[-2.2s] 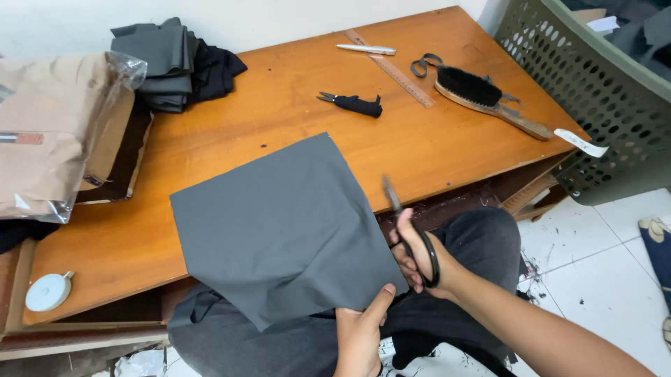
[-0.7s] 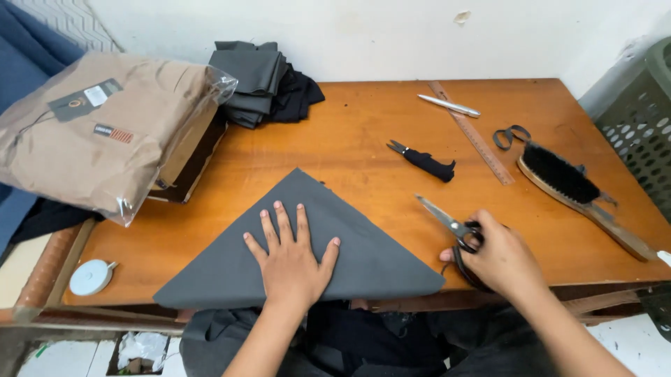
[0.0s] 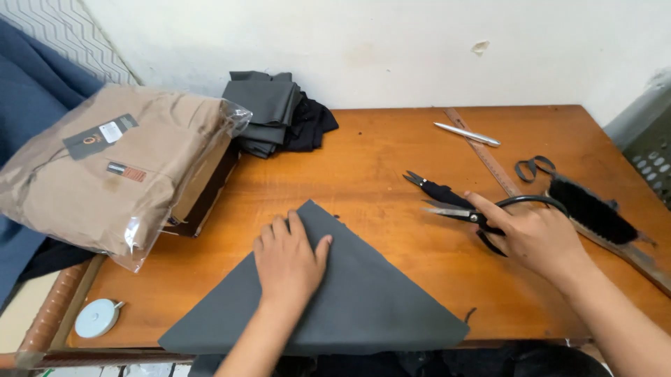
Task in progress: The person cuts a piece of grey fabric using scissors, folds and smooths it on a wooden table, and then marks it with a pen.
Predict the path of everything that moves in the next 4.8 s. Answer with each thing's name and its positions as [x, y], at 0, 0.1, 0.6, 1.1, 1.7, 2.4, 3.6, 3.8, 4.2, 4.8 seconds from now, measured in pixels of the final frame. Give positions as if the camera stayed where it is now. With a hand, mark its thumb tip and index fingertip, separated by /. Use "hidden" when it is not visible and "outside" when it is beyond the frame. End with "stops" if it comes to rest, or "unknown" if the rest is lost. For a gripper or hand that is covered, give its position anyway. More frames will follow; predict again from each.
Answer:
grey fabric piece: [315, 291] [315, 288] [342, 235] [350, 238] [352, 240] [342, 237] stops
large black-handled scissors: [488, 220] [477, 213] [412, 188] [423, 195] [411, 198] [397, 212] [394, 216] stops
left hand: [329, 237]/[290, 214] [325, 228]/[291, 216] [323, 156]/[322, 149] [333, 177]/[333, 181] [363, 205]/[347, 200] [353, 191]/[339, 193] stops
right hand: [494, 225]/[471, 195] [464, 223]/[467, 192] [385, 206]/[401, 180] [394, 217]/[409, 191] [407, 205]/[383, 200] [399, 213]/[364, 209] [389, 209]/[355, 221] [385, 210]/[356, 225] [385, 210]/[364, 236] [386, 215]/[376, 242]

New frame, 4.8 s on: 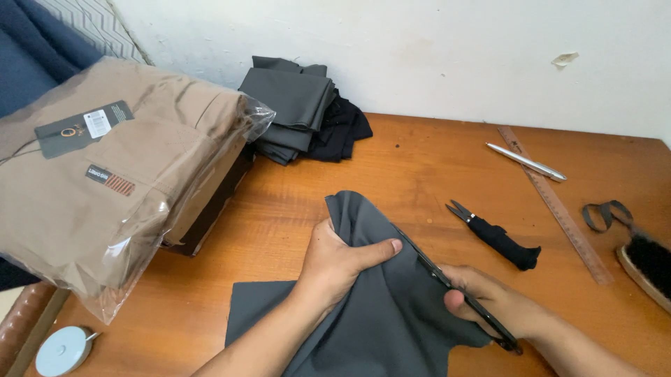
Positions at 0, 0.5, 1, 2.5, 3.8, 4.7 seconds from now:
large black-handled scissors: [455, 288] [452, 288] [456, 282] [457, 284] [457, 285] [486, 248]
left hand: [398, 242]/[379, 240] [399, 242]/[375, 239] [388, 227]/[370, 230] [397, 239]/[373, 238] [399, 237]/[383, 251] [385, 224]/[367, 246]
right hand: [450, 290]/[421, 308] [449, 295]/[426, 307] [461, 279]/[402, 282] [455, 282]/[406, 294] [466, 283]/[453, 301] [499, 242]/[444, 240]

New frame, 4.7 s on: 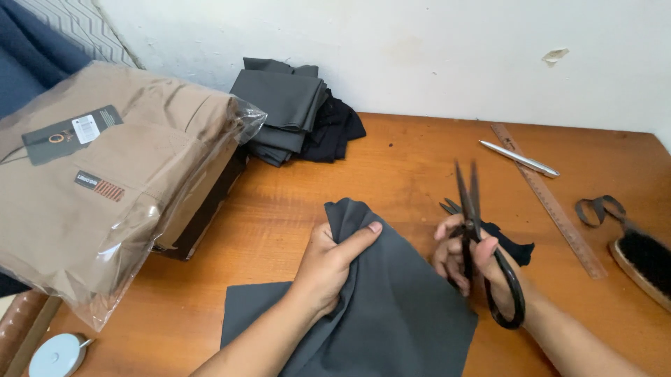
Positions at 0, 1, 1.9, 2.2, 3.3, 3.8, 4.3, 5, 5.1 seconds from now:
grey fabric piece: [372, 309] [337, 294] [372, 229] [391, 172] [370, 252] [370, 248] [340, 275] [420, 324] [491, 239]
large black-handled scissors: [477, 246] [506, 222] [568, 261] stops
left hand: [377, 224]/[360, 247] [295, 190]/[299, 186] [281, 52]/[269, 50] [230, 198]/[240, 182] [275, 229]/[265, 220] [279, 217]/[255, 198] [340, 352]/[316, 259] [242, 278]/[247, 268] [236, 282]/[244, 272]
right hand: [490, 240]/[437, 239] [492, 236]/[515, 207] [480, 173]/[482, 155] [581, 220]/[535, 199] [455, 230]/[464, 222] [456, 214]/[472, 212] [395, 339]/[380, 274] [540, 292]/[539, 318] [576, 119]/[588, 115]

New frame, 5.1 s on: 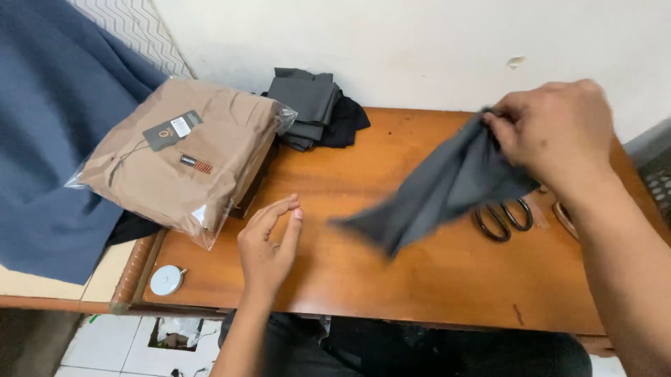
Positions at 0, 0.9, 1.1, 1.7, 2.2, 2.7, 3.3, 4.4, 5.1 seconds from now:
grey fabric piece: [446, 188] [389, 207] [425, 155] [377, 201] [442, 185] [366, 249] [359, 253] [354, 271] [315, 273]
left hand: [297, 212]/[300, 208] [324, 177]/[337, 157] [314, 115]/[319, 115] [305, 157]/[316, 136] [336, 184]/[325, 156] [315, 186]/[293, 153] [354, 243]/[332, 210] [351, 296]/[330, 255] [305, 312]/[288, 270]
right hand: [489, 115]/[498, 112] [464, 188]/[468, 182] [561, 85]/[512, 59] [509, 175]/[461, 172] [546, 123]/[533, 150] [433, 168]/[438, 143] [390, 239]/[400, 192] [393, 204]/[373, 188] [416, 179]/[418, 157]

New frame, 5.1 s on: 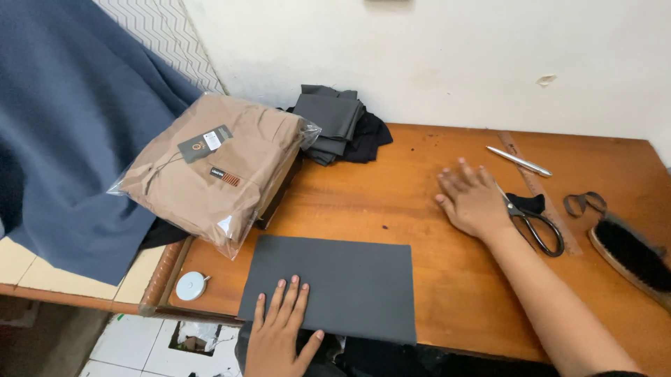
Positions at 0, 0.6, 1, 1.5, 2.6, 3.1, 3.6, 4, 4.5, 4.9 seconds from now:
grey fabric piece: [333, 288] [329, 289] [305, 288] [313, 286] [372, 239] [371, 240] [370, 240] [349, 247] [390, 274] [353, 272]
left hand: [322, 328]/[307, 284] [321, 329]/[303, 283] [298, 329]/[278, 285] [311, 316]/[287, 277] [335, 357]/[325, 308] [366, 293]/[370, 258] [391, 293]/[378, 256] [384, 307]/[360, 267] [399, 264]/[390, 223] [402, 298]/[396, 252]
right hand: [438, 197]/[440, 175] [432, 213]/[438, 183] [420, 251]/[398, 233] [455, 232]/[464, 191] [473, 299]/[480, 260] [423, 373]/[410, 324] [410, 353]/[411, 297] [489, 326]/[499, 295] [541, 306]/[551, 272] [431, 332]/[426, 278]

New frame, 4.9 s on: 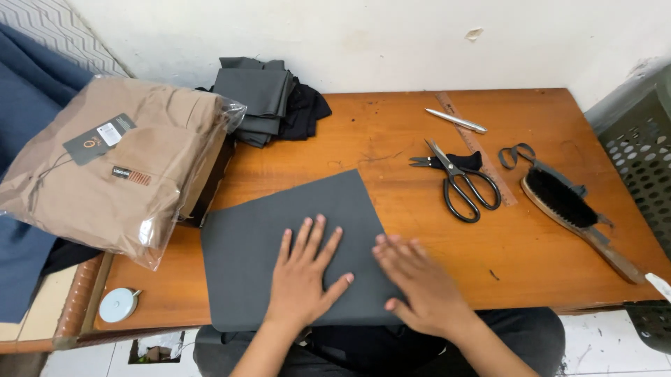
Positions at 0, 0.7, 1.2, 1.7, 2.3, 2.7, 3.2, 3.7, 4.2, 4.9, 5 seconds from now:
grey fabric piece: [299, 257] [280, 265] [290, 265] [284, 266] [240, 276] [271, 259] [295, 237] [296, 234] [312, 220] [322, 197] [325, 196]
large black-handled scissors: [459, 178] [459, 178] [459, 178] [459, 178] [459, 176] [477, 177] stops
left hand: [352, 275]/[341, 229] [318, 294]/[305, 245] [341, 313]/[333, 261] [337, 315]/[328, 263] [261, 275]/[237, 232] [302, 246]/[278, 208] [311, 200]/[287, 169] [310, 200]/[287, 168] [306, 169]/[276, 147] [371, 188]/[359, 157] [374, 185]/[362, 154]
right hand: [383, 304]/[374, 250] [357, 279]/[350, 238] [372, 251]/[355, 219] [370, 226]/[360, 201] [450, 212]/[443, 189] [374, 307]/[353, 261] [422, 281]/[404, 248] [441, 319]/[420, 281] [399, 312]/[412, 257] [365, 332]/[351, 285] [361, 334]/[348, 287]

